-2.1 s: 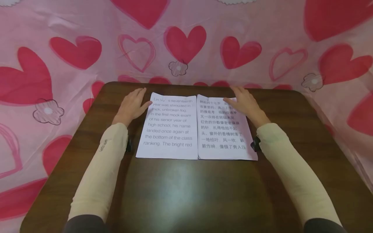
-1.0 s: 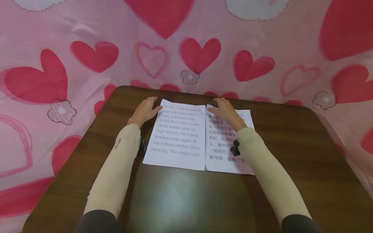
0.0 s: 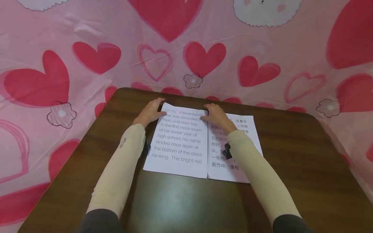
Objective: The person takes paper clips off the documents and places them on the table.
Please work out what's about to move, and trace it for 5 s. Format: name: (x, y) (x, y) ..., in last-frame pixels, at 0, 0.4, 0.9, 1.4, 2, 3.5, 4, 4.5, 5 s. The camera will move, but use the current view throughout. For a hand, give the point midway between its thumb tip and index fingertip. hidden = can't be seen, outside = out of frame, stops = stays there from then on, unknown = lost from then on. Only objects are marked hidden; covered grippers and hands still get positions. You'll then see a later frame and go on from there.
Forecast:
right hand: (202, 112) (201, 112) (200, 113) (199, 113) (201, 108) (198, 105) (198, 104) (200, 104) (205, 102)

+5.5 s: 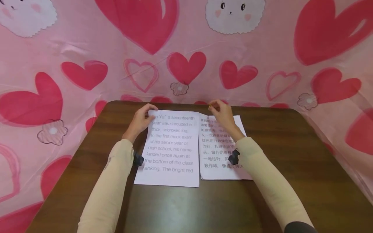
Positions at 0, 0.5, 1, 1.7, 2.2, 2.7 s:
yellow paper clip: (210, 106) (238, 110) (250, 125) (250, 128) stops
right hand: (210, 105) (239, 110) (251, 121) (252, 125) (241, 112) (211, 105)

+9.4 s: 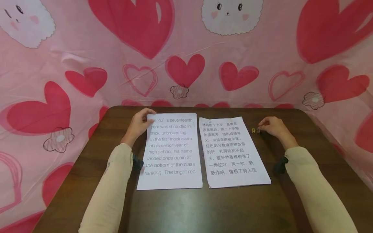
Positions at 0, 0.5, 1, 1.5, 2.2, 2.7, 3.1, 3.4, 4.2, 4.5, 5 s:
left hand: (153, 116) (152, 116) (152, 117) (153, 117) (153, 117) (156, 115) (164, 114) (174, 114) (190, 117) (194, 119) (198, 119)
right hand: (261, 127) (257, 123) (250, 119) (249, 117) (246, 116) (245, 115) (248, 114) (248, 114) (245, 117) stops

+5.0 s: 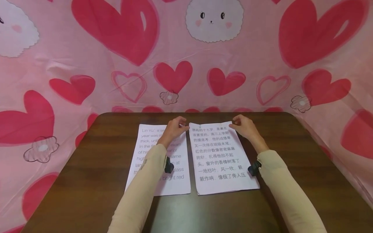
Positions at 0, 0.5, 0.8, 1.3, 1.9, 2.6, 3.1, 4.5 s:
right hand: (233, 122) (232, 123) (230, 124) (229, 126) (231, 125) (232, 125) (231, 123) (223, 121)

